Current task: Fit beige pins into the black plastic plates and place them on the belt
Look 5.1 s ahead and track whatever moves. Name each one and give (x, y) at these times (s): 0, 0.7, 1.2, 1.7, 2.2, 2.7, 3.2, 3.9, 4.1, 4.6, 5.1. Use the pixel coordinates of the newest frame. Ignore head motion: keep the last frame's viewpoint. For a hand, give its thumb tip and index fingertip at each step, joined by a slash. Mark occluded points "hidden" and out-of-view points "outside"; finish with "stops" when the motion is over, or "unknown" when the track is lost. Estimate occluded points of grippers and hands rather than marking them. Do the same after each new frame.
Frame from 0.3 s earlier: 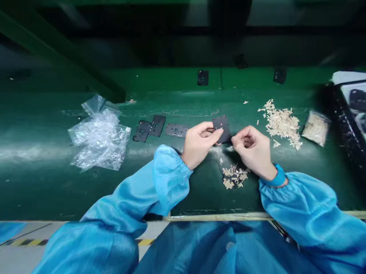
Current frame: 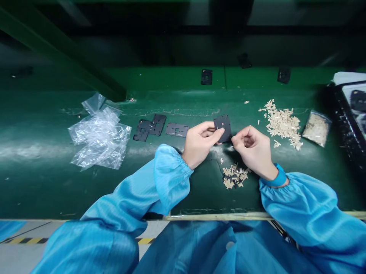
black plastic plate: (223, 128) (223, 128) (226, 128) (231, 128) (230, 129) (227, 125) stops
left hand: (227, 130)/(224, 130) (228, 130)/(224, 131) (227, 129)/(224, 131) (227, 129)/(223, 130) (227, 129)/(222, 133) (225, 127)/(214, 126) (225, 128)/(214, 129) (223, 127)/(212, 128) (225, 129)/(214, 129) (225, 126)/(211, 129) (226, 128)/(211, 130)
right hand: (230, 139)/(236, 142) (232, 137)/(237, 140) (232, 137)/(238, 140) (234, 139)/(237, 145) (234, 143)/(234, 142) (237, 132)/(238, 140) (237, 135)/(241, 142) (230, 139)/(234, 145) (239, 131)/(237, 136) (235, 135)/(235, 135) (233, 133)/(235, 138)

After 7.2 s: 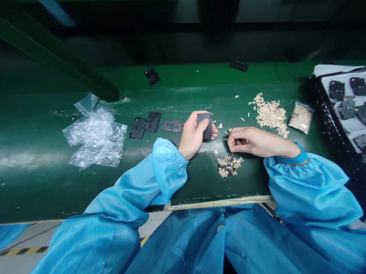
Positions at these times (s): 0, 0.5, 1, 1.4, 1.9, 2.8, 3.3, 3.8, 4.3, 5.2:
black plastic plate: (205, 126) (216, 131) (221, 140) (221, 141) (211, 126) (205, 122) (207, 124) (201, 119) (207, 123) (204, 121)
small beige pin: hidden hidden hidden (231, 134) (225, 138) (220, 128) (220, 127) (222, 126) (220, 127) hidden
left hand: (212, 118)/(209, 116) (225, 137)/(223, 126) (226, 150)/(226, 139) (229, 153)/(226, 142) (226, 135)/(220, 127) (218, 127)/(212, 120) (219, 129)/(213, 122) (211, 122)/(206, 117) (220, 129)/(215, 121) (218, 130)/(211, 115)
right hand: (230, 150)/(232, 152) (230, 148)/(232, 150) (233, 138)/(235, 140) (232, 137)/(234, 138) (227, 133)/(227, 133) (219, 132)/(222, 133) (220, 131)/(222, 132) (224, 130)/(226, 129) (222, 130)/(224, 129) (231, 120)/(232, 125)

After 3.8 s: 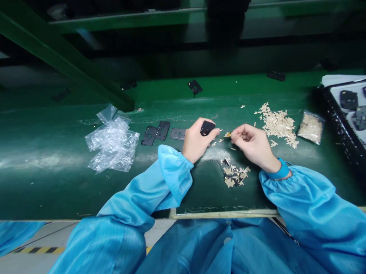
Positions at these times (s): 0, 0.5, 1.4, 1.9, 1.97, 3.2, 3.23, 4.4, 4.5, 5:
black plastic plate: (208, 128) (214, 132) (210, 131) (211, 132) (211, 132) (217, 134) stops
left hand: (218, 130)/(213, 126) (226, 137)/(221, 129) (224, 138)/(217, 124) (227, 141)/(218, 124) (227, 141)/(218, 124) (220, 131)/(218, 130) (220, 131)/(218, 129) stops
right hand: (230, 138)/(233, 137) (228, 138)/(230, 138) (238, 129)/(239, 133) (228, 142)/(231, 147) (228, 144)/(230, 147) (227, 145)/(232, 147) (227, 146)/(231, 147) (228, 144)/(231, 143) (228, 144)/(231, 143) (226, 141)/(233, 144)

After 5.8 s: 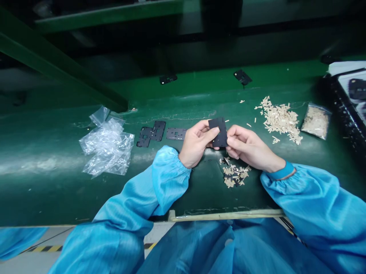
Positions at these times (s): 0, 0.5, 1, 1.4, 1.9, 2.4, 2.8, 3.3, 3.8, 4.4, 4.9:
black plastic plate: (218, 132) (219, 129) (221, 129) (219, 128) (220, 130) (218, 130) (218, 133) (263, 74) stops
small beige pin: hidden hidden hidden hidden hidden hidden hidden hidden hidden (226, 152) (224, 141)
left hand: (221, 129)/(217, 127) (221, 128)/(208, 126) (220, 128)/(207, 127) (219, 126)/(205, 128) (221, 127)/(206, 130) (221, 127)/(206, 131) (225, 130)/(208, 131) (229, 156)/(229, 153) (228, 146)/(225, 147) (225, 137)/(222, 138) (226, 138)/(225, 138)
right hand: (227, 140)/(230, 143) (240, 122)/(239, 132) (234, 128)/(240, 137) (232, 129)/(238, 137) (235, 126)/(234, 132) (233, 129)/(233, 130) (231, 127)/(231, 136) (235, 122)/(234, 121) (226, 138)/(230, 144) (228, 153)/(230, 155) (226, 144)/(231, 148)

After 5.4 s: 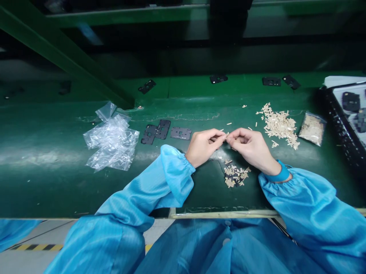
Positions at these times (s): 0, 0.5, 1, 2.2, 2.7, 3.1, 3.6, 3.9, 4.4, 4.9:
black plastic plate: (147, 86) (147, 86) (147, 86) (147, 86) (147, 86) (147, 86) (179, 81) (181, 79) (230, 122) (224, 125)
left hand: (227, 138)/(226, 138) (224, 141)/(225, 141) (216, 130)/(217, 134) (223, 139)/(223, 142) (224, 144)/(224, 134) (226, 148)/(226, 137) (183, 95)/(180, 91) (185, 84)/(175, 85) (221, 129)/(215, 127) (222, 134)/(215, 132)
right hand: (225, 140)/(227, 141) (228, 142)/(228, 144) (231, 138)/(231, 140) (231, 138)/(229, 140) (232, 137)/(231, 139) (230, 148)/(231, 150) (242, 125)/(244, 127) (245, 123)/(247, 125) (232, 136)/(236, 136) (232, 139)/(234, 139)

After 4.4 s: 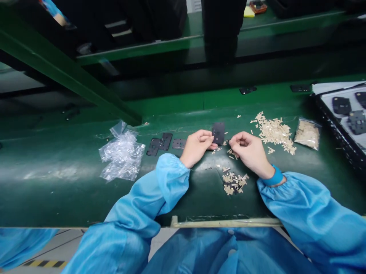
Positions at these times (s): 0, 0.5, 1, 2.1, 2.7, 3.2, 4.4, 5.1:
black plastic plate: (218, 133) (215, 137) (215, 137) (215, 136) (213, 133) (215, 135) (212, 137) (212, 138)
left hand: (217, 138)/(213, 137) (220, 143)/(213, 142) (220, 143)/(213, 142) (221, 143)/(214, 141) (217, 139)/(211, 139) (220, 140)/(212, 140) (221, 144)/(212, 145) (221, 144)/(213, 145)
right hand: (228, 144)/(232, 144) (229, 147)/(231, 147) (229, 147)/(231, 148) (229, 147)/(231, 147) (232, 137)/(227, 141) (226, 142)/(230, 144) (228, 146)/(231, 148) (226, 146)/(229, 148)

